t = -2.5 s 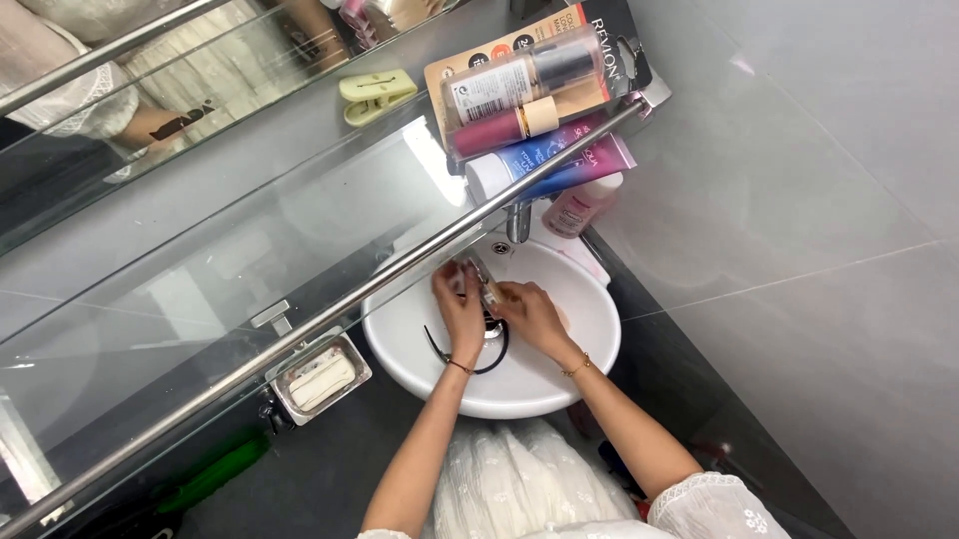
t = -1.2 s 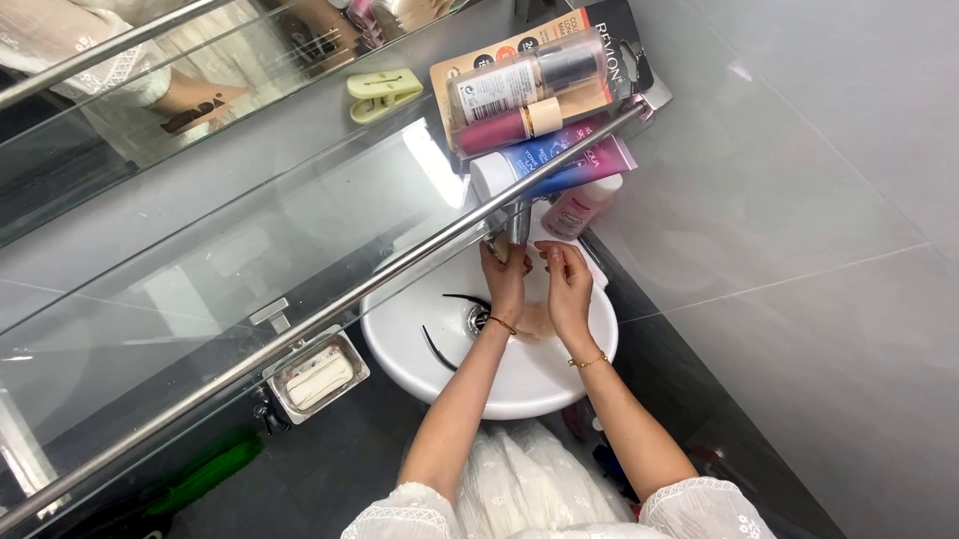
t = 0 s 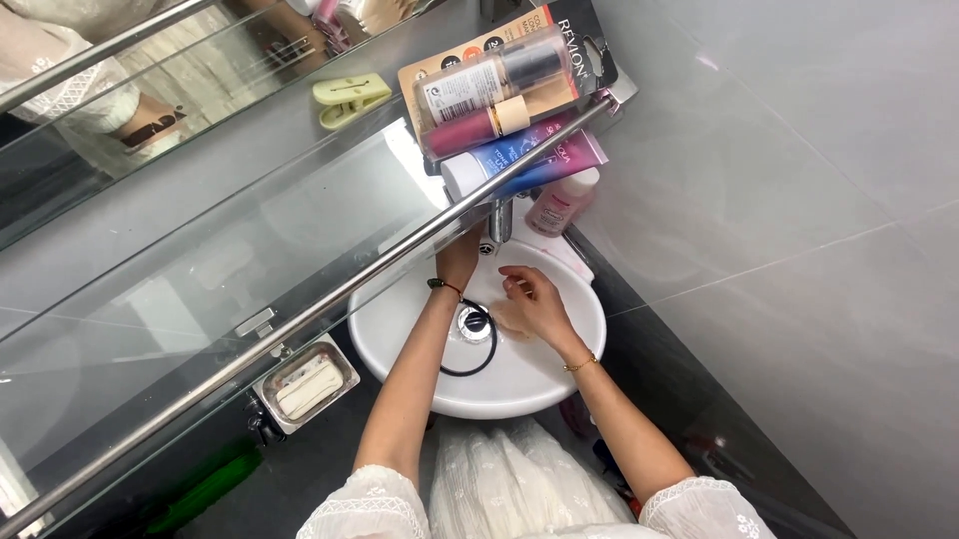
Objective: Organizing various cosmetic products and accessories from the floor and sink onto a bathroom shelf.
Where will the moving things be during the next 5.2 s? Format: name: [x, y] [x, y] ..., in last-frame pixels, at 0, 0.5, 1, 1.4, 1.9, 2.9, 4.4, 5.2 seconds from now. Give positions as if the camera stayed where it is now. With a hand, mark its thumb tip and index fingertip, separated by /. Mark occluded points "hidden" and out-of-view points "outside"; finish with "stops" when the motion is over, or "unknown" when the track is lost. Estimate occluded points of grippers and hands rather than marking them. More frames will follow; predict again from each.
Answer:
black headband: [484, 364] [479, 343] [467, 317] [451, 283] [477, 267] [483, 337] [445, 338] [467, 257]
beige stained wipe: [508, 316] [494, 322] [471, 285] [489, 286] [516, 286] hidden [480, 306] [489, 297]
left hand: [484, 220]/[483, 220] [485, 371]/[472, 355] [472, 270]/[486, 278] [457, 247]/[461, 269] [474, 258]/[460, 273] [487, 277]/[489, 275] [479, 265]/[472, 258] [487, 256]/[488, 246]
right hand: [506, 280]/[500, 268] [503, 325]/[492, 305] [495, 284]/[487, 265] [492, 249]/[486, 258] [524, 269]/[517, 281] [496, 252]/[500, 262] [485, 268]/[481, 261] [502, 252]/[493, 252]

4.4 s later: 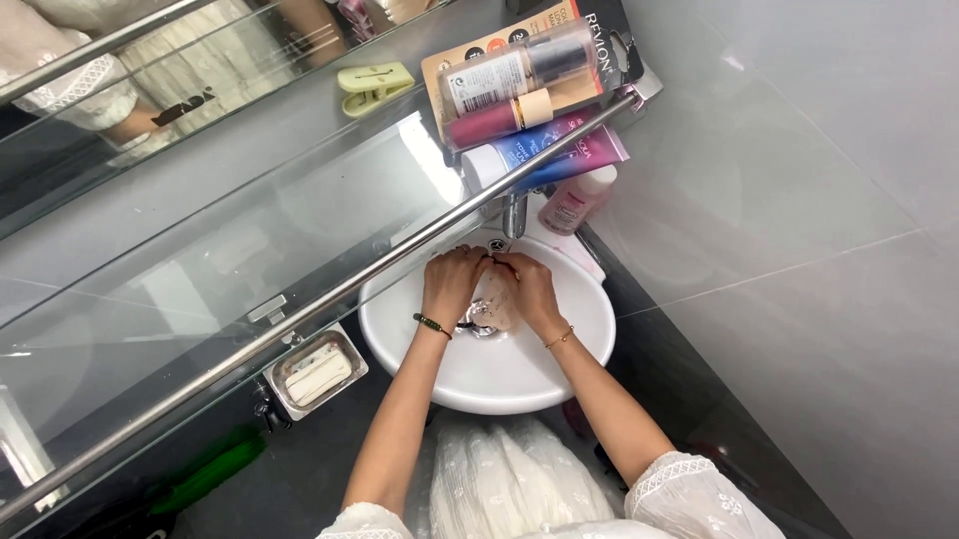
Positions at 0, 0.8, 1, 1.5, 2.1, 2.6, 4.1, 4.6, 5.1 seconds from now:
black headband: [470, 325] [485, 250] [496, 244] [493, 245] [492, 259] [502, 263] [452, 293] [454, 292] [484, 281]
beige stained wipe: [498, 298] [503, 292] [511, 287] [518, 301] [527, 304] [532, 318] [521, 327] [529, 324] [520, 318]
left hand: [491, 260]/[484, 252] [499, 251]/[500, 241] [518, 241]/[510, 234] [481, 234]/[484, 249] [510, 260]/[504, 248] [520, 253]/[519, 256] [480, 260]/[477, 257] [483, 260]/[484, 255] [492, 270]/[492, 269]
right hand: [497, 263]/[493, 256] [514, 248]/[505, 247] [528, 240]/[512, 247] [519, 258]/[514, 254] [520, 265]/[517, 247] [526, 260]/[523, 250] [513, 261]/[507, 259] [497, 276]/[491, 272] [509, 264]/[503, 267]

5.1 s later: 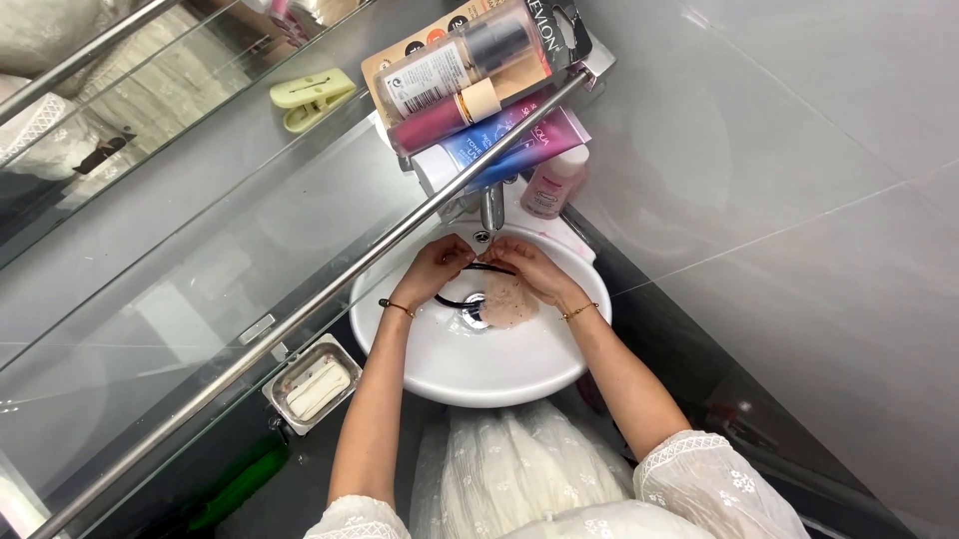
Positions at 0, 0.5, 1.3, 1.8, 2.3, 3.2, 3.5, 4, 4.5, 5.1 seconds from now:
black headband: [468, 268] [429, 283] [450, 282] [431, 268] [396, 292] [357, 281] [380, 290] [444, 281] [477, 257] [496, 266]
small glass foundation bottle: hidden hidden hidden hidden hidden hidden hidden hidden [468, 336] [507, 325]
beige stained wipe: [508, 301] [510, 298] [477, 315] [475, 278] [492, 317] [476, 342] [481, 338] [491, 333] stops
left hand: [473, 256]/[474, 254] [458, 241]/[459, 248] [479, 286]/[462, 280] [443, 272]/[443, 260] [375, 253]/[378, 249] [341, 245]/[349, 249] [363, 255]/[365, 256] [448, 269]/[452, 272] [470, 260]/[471, 276] [490, 336]/[494, 306]
right hand: [490, 248]/[485, 251] [527, 265]/[510, 263] [483, 275]/[477, 271] [543, 225]/[540, 243] [495, 274]/[503, 285] [504, 281]/[491, 279] [514, 288]/[519, 292] [492, 241]/[478, 243] [481, 262]/[478, 258] [478, 239]/[483, 240]

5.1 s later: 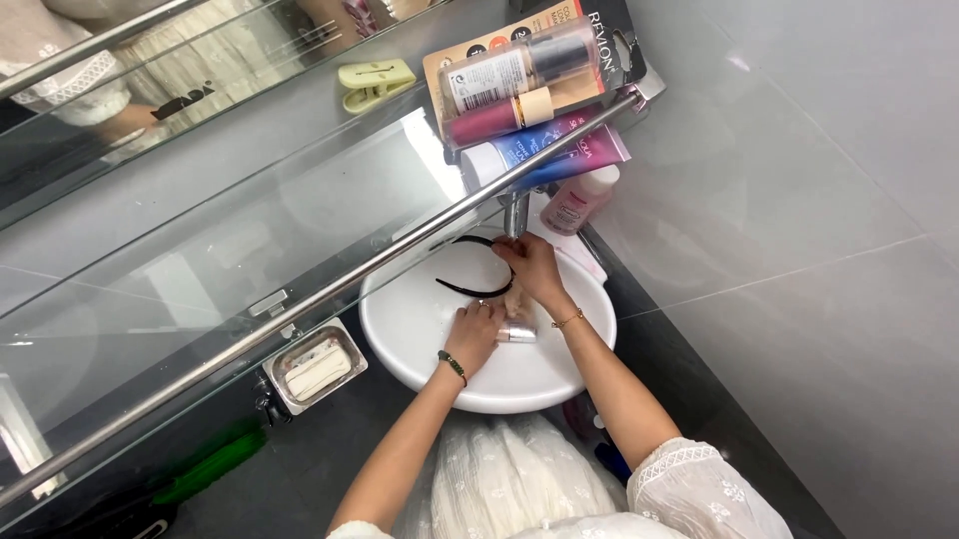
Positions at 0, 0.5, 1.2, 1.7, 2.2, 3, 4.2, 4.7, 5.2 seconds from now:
black headband: [508, 273] [497, 270] [527, 265] [505, 302] [508, 334] [592, 254] [556, 233] [564, 229] [600, 260]
small glass foundation bottle: [509, 332] [464, 311] [502, 257] [502, 261] [509, 299] hidden hidden [485, 204] hidden
left hand: [491, 341]/[498, 313] [489, 304]/[476, 292] [528, 249]/[521, 249] [528, 261]/[520, 258] [528, 310]/[520, 293] [499, 188]/[495, 179] [495, 209]/[492, 210] [503, 251]/[480, 232] [598, 269]/[600, 255]
right hand: [494, 244]/[499, 246] [533, 272]/[529, 263] [533, 245]/[527, 233] [531, 215]/[529, 173] [553, 294]/[546, 287] [626, 284]/[627, 273] [612, 290]/[594, 264] [607, 286]/[600, 264] [613, 283]/[611, 274]

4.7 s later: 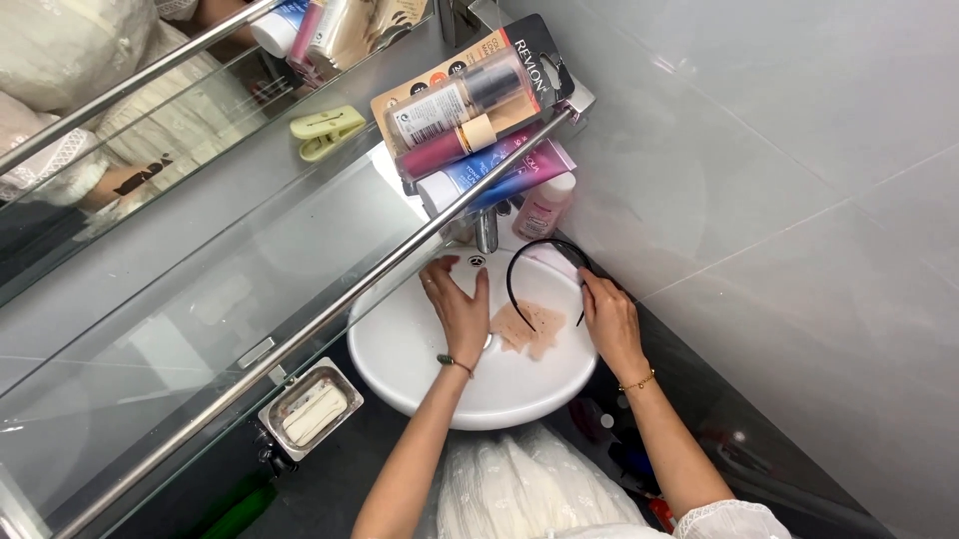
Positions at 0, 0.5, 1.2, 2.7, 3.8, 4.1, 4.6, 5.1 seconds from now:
black headband: [539, 241] [578, 267] [413, 315] [480, 315] [472, 338] [502, 355] [456, 301] [506, 338]
blue and pink tube: [496, 175] [496, 175] [496, 175] [420, 215] [563, 194] [498, 312] [473, 287] [479, 273]
pink lip gloss with cream cap: [448, 147] [448, 147] [448, 147] [448, 147] [448, 147] [448, 147] [467, 250] [478, 314]
left hand: [483, 272]/[457, 256] [566, 281]/[565, 267] [395, 357]/[411, 356] [465, 272]/[496, 258] [458, 291]/[486, 291] [460, 286]/[514, 284] [468, 281]/[489, 279] [496, 290]/[491, 288]
right hand: [589, 291]/[580, 270] [595, 287]/[591, 279] [536, 252]/[540, 245] [507, 225]/[506, 226] [604, 229]/[676, 131] [503, 353]/[519, 321] [484, 310]/[486, 296] [504, 234]/[492, 235]

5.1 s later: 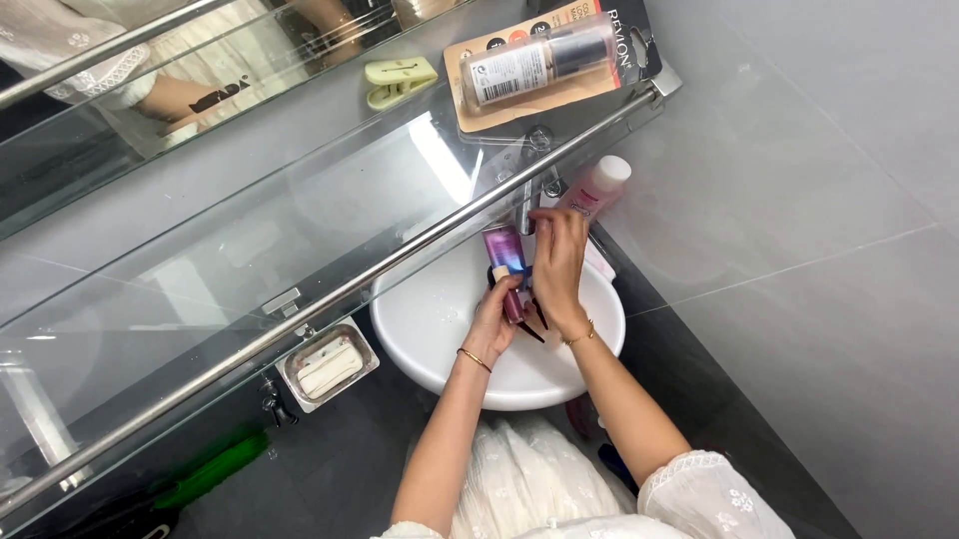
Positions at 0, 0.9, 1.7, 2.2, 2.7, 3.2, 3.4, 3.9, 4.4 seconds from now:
black headband: [524, 325] [516, 327] [528, 317] [526, 306] [524, 315] [499, 328] [479, 336] [462, 326] [433, 330]
blue and pink tube: [506, 258] [523, 280] [520, 264] [528, 264] [531, 272] [496, 278] [477, 287] [467, 287] [444, 296]
pink lip gloss with cream cap: [508, 296] [505, 280] [497, 277] [502, 270] [505, 273] [475, 298] [442, 306] [412, 306] [396, 316]
left hand: [522, 276]/[515, 274] [524, 271]/[522, 278] [529, 250]/[531, 259] [530, 244]/[533, 256] [520, 244]/[525, 260] [499, 275]/[496, 286] [478, 272]/[474, 288] [448, 267]/[464, 270] [428, 277]/[439, 275]
right hand: [544, 220]/[531, 220] [510, 237]/[502, 248] [512, 256]/[510, 243] [529, 245]/[530, 256] [568, 207]/[586, 168] [514, 266]/[502, 248] [496, 250]/[483, 237] [503, 248]/[499, 226] [476, 234]/[478, 231]

